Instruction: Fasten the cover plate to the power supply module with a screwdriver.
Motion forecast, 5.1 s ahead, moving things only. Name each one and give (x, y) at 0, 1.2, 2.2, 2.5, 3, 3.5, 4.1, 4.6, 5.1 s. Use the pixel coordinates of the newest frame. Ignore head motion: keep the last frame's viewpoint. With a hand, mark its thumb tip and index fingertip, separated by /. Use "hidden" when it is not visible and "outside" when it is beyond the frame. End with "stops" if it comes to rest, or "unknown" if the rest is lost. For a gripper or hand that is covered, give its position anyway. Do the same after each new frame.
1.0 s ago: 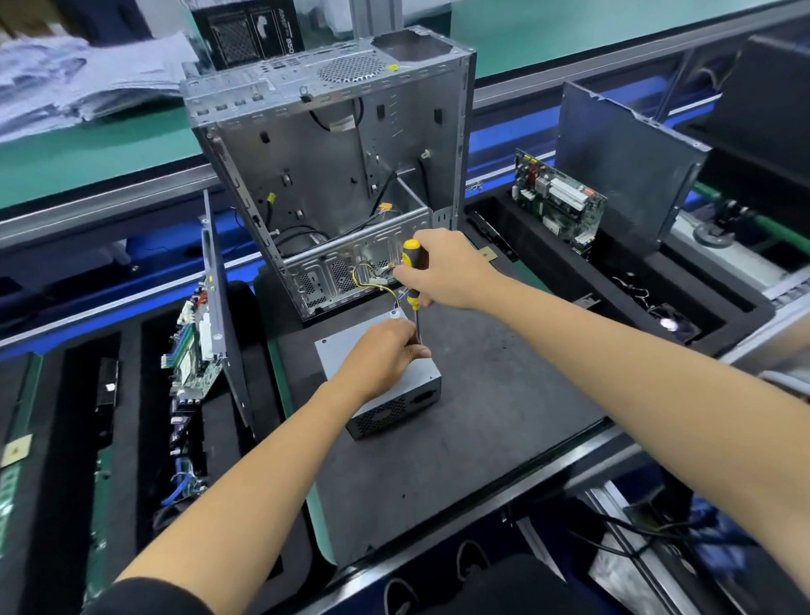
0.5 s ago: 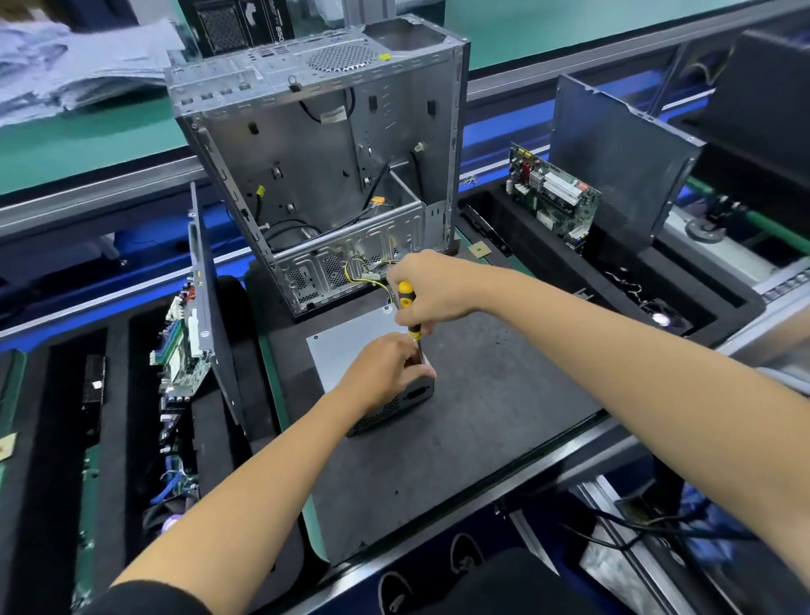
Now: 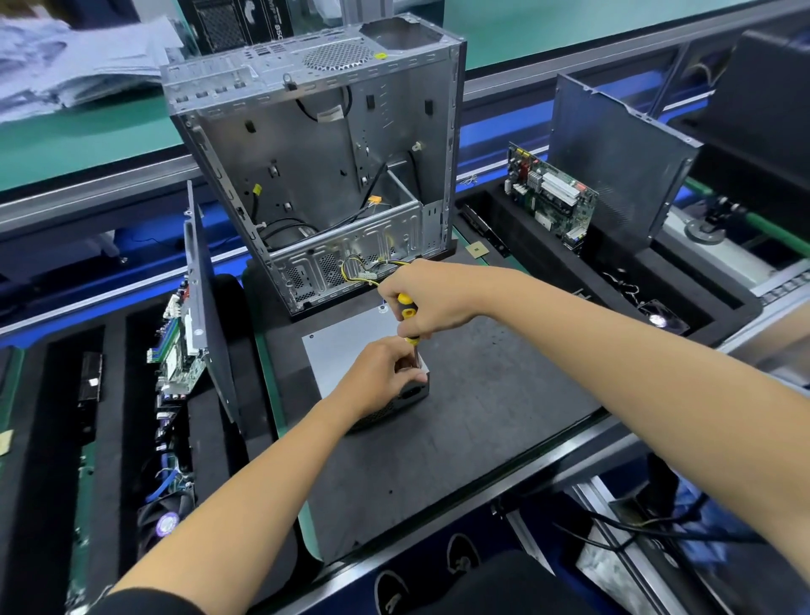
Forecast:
right hand: (405, 327)/(407, 316) (389, 326)/(406, 314) (401, 303)/(408, 304) (389, 305)/(410, 306) (380, 309)/(400, 305) (389, 313)/(405, 302) (403, 305)/(423, 309) (382, 308)/(410, 307) (378, 310)/(415, 307)

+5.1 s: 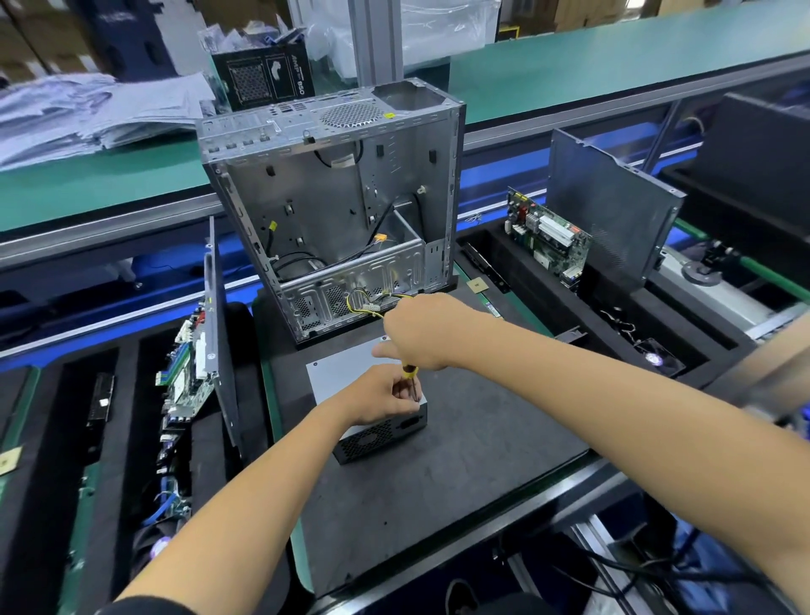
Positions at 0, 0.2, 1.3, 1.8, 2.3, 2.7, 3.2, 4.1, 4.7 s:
yellow and black screwdriver: (409, 364) (401, 368) (411, 365) (417, 363) (411, 361) (408, 360) (408, 350) (432, 371) (433, 372)
left hand: (415, 403)/(416, 398) (414, 404)/(417, 400) (415, 403)/(413, 400) (417, 404)/(412, 400) (415, 403)/(415, 399) (416, 403)/(414, 399) (424, 393)/(417, 397) (430, 364)/(427, 363) (431, 360)/(430, 361)
right hand: (379, 340)/(413, 339) (407, 348)/(393, 346) (387, 333)/(417, 337) (401, 331)/(403, 331) (407, 341)/(404, 338) (388, 333)/(409, 334) (401, 336)/(396, 316) (433, 347)/(442, 348) (434, 353)/(437, 356)

